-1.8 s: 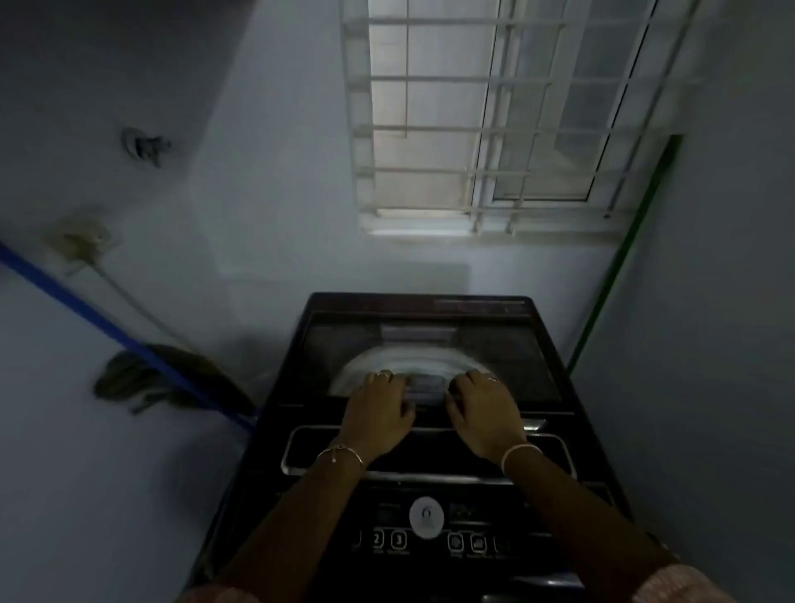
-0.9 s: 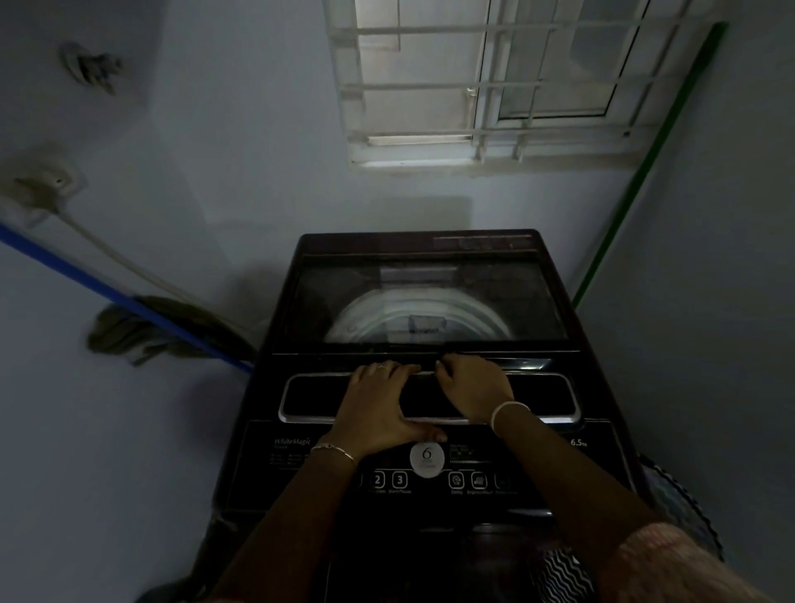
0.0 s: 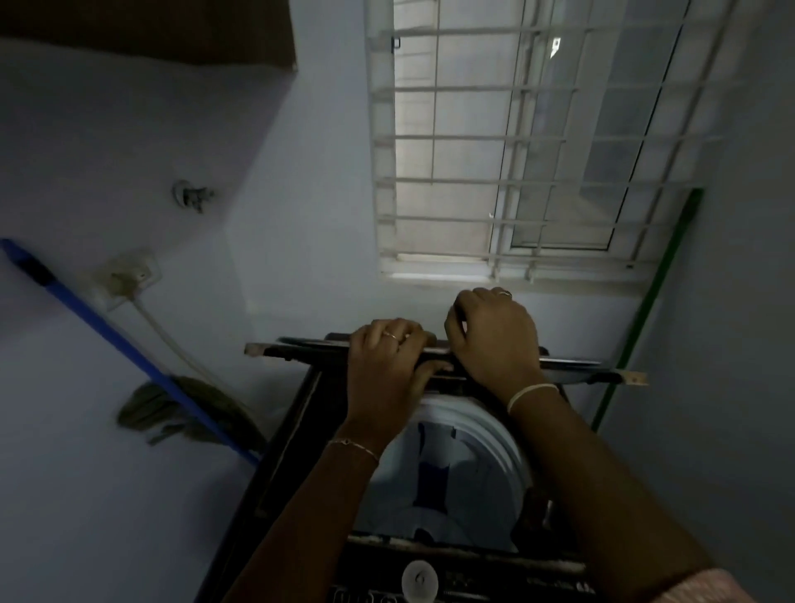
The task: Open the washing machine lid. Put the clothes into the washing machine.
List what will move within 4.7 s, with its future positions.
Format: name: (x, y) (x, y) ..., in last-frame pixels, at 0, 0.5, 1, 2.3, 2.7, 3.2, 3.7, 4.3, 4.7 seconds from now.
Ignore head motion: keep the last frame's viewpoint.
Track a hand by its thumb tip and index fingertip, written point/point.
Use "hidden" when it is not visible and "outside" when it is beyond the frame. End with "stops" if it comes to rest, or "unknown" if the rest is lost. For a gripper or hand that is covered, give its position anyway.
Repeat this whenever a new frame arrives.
washing machine lid with glass panel: (437, 352) (443, 316) (441, 288) (440, 284) (431, 283) stops
left hand: (438, 355)/(427, 342) (446, 255)/(437, 255) (429, 270)/(429, 216) (435, 260)/(432, 213) (443, 293)/(433, 247) (525, 416)/(512, 363) (704, 577)/(702, 530) outside outside
right hand: (456, 312)/(465, 324) (461, 327)/(469, 274) (452, 270)/(463, 212) (443, 256)/(457, 207) (443, 287)/(453, 247) (536, 421)/(545, 400) outside outside outside

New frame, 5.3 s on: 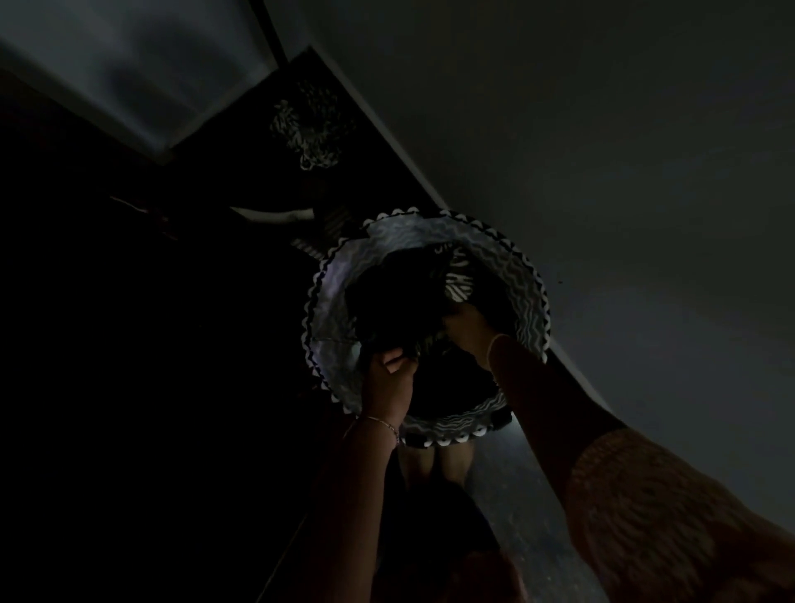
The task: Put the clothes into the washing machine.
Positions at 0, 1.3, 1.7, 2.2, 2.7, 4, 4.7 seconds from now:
olive green garment: (422, 317) (393, 445) (398, 451) hidden hidden hidden hidden
left hand: (411, 366)/(401, 358) (339, 432)/(410, 430) unknown

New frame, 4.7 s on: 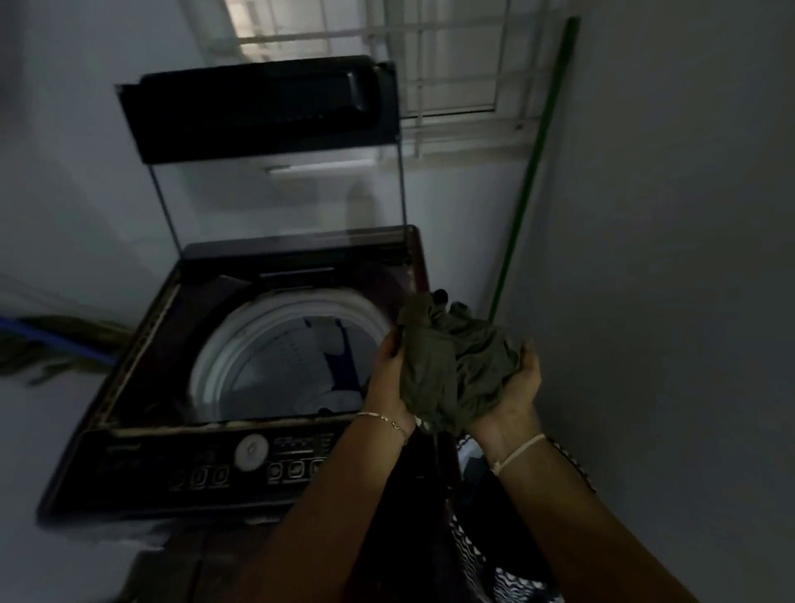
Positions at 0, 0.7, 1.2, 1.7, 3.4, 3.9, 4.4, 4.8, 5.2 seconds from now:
olive green garment: (453, 363) (248, 338) (281, 359) (267, 373) hidden hidden hidden hidden hidden
black garment: (503, 528) (503, 528) (503, 528) (503, 528) (503, 528) (508, 532) (513, 536) (530, 512) (574, 482)
left hand: (414, 347)/(423, 332) (238, 318)/(265, 317) (269, 345)/(280, 347) (272, 330)/(278, 332) (519, 467)/(527, 473) unknown
right hand: (524, 336)/(466, 322) (285, 313)/(260, 317) (304, 342)/(291, 349) (298, 332)/(283, 334) (567, 510)/(554, 503) unknown

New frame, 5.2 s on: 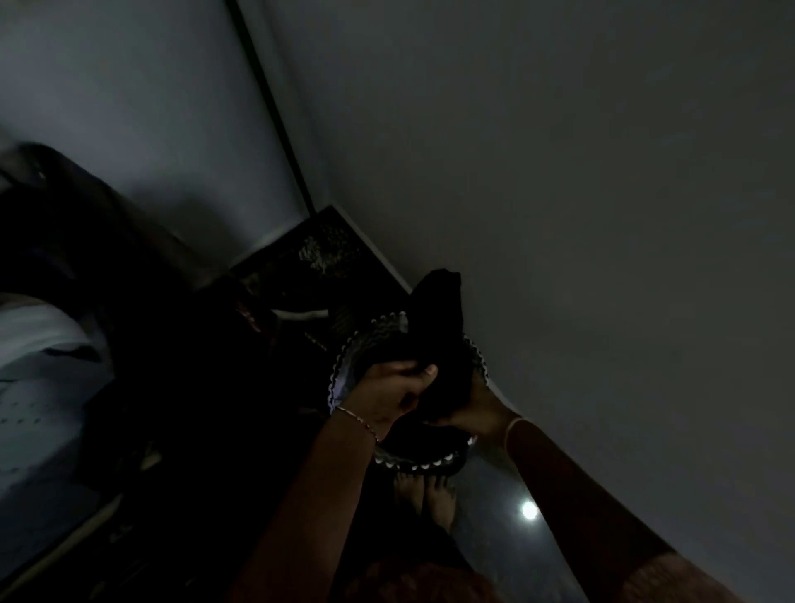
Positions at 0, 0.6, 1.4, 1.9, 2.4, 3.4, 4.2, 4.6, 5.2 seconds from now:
black garment: (437, 354) (412, 314) (430, 231) (376, 193) (302, 148) (265, 109) (209, 95) (287, 99) (321, 124)
left hand: (435, 372)/(439, 366) (403, 247)/(401, 247) (393, 295)/(304, 80) (381, 120)/(312, 93) (240, 63)/(320, 83) (410, 226)/(205, 25) (183, 136)/(196, 122) (170, 116)/(232, 114) (232, 121)/(290, 111)
right hand: (424, 433)/(447, 374) (417, 350)/(430, 304) (415, 143)/(377, 116) outside (323, 296)/(384, 15) (245, 94)/outside (275, 74)/(358, 18) (471, 99)/(349, 124) (455, 123)/(361, 139)

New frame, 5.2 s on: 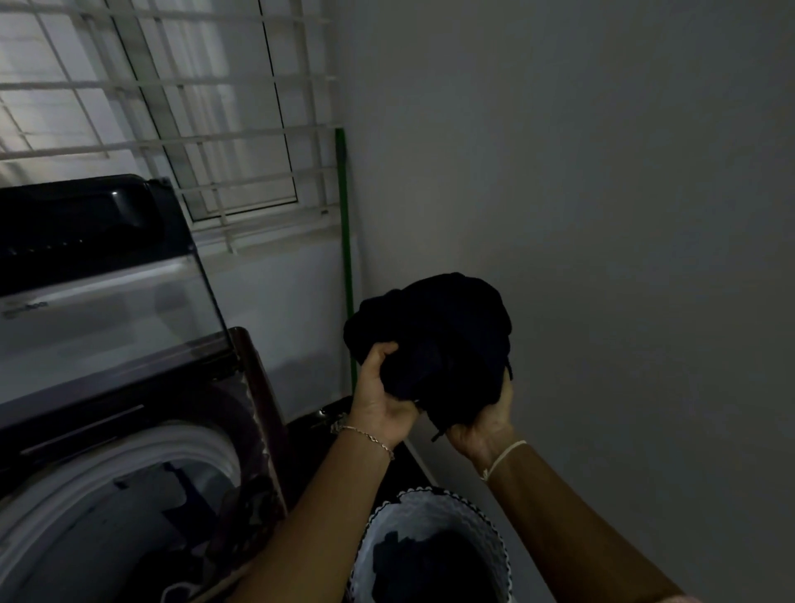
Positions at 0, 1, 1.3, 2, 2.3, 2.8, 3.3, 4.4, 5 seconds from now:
black garment: (437, 346) (356, 383) (272, 412) (74, 546) (94, 595) outside hidden hidden hidden
blue striped shirt: (429, 569) (429, 569) (429, 569) (429, 569) (429, 569) (429, 569) (429, 569) (429, 569) (441, 586)
left hand: (409, 342)/(421, 338) (303, 398)/(323, 390) (206, 434)/(237, 417) outside/(27, 514) (37, 586)/(48, 586) (31, 571)/(62, 566) (158, 448)/(178, 442) (419, 529)/(428, 531) (417, 564)/(407, 561)
right hand: (493, 352)/(451, 353) (405, 369)/(375, 361) (323, 387)/(291, 386) (125, 472)/(94, 487) (119, 522)/(99, 536) (120, 550)/(130, 566) (230, 419)/(208, 422) (472, 554)/(465, 560) outside

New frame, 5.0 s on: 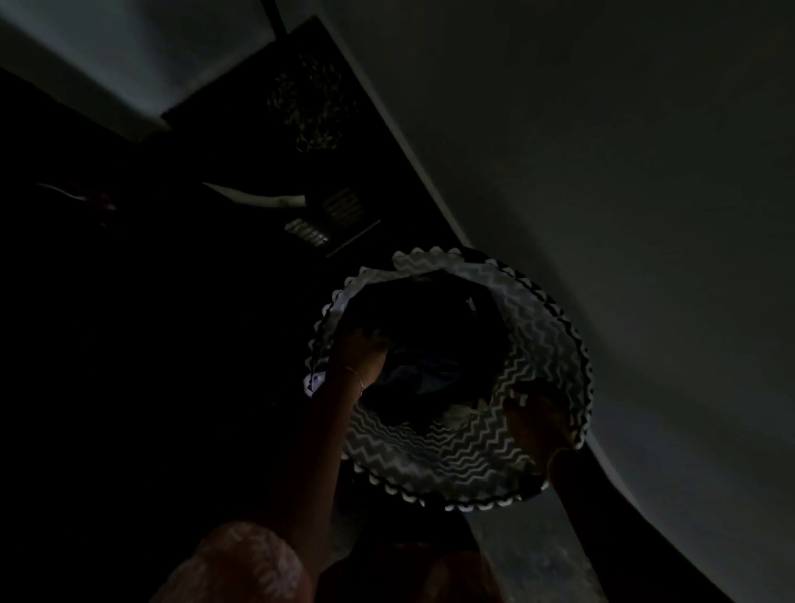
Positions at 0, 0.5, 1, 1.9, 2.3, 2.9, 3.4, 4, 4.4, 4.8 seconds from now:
blue striped shirt: (422, 354) (417, 351) (428, 354) (440, 581) hidden hidden hidden hidden hidden hidden
left hand: (383, 336)/(371, 324) (401, 330)/(384, 318) (409, 357)/(406, 349) unknown
right hand: (502, 402)/(508, 395) (490, 375)/(489, 381) (477, 384)/(472, 379) (461, 503)/(466, 419) unknown

